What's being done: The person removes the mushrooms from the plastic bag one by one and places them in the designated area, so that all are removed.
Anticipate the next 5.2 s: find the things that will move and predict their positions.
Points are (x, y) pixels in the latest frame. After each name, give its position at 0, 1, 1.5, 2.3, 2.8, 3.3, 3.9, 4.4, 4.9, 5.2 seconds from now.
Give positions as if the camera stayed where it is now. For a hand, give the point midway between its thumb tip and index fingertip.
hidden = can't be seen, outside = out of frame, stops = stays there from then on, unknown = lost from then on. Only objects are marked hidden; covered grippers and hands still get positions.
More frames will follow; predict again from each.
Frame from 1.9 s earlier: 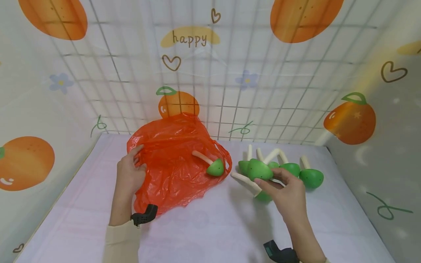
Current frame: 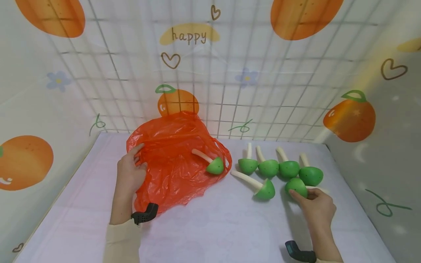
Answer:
right hand: (307, 189) (314, 182) (287, 164) (230, 159) (224, 158) (222, 160) (220, 161) (220, 163) stops

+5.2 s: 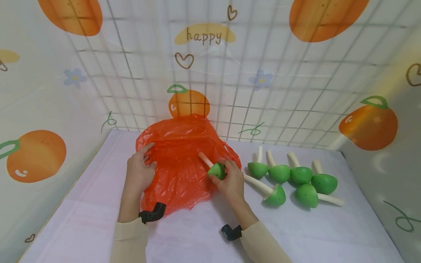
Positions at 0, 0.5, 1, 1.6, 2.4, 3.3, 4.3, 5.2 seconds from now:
green-capped toy mushroom with white stem: (214, 169) (217, 169) (244, 173) (287, 180) (307, 201) (307, 214) (304, 213) (301, 212)
right hand: (227, 166) (231, 167) (259, 171) (301, 178) (320, 196) (320, 209) (318, 209) (316, 208)

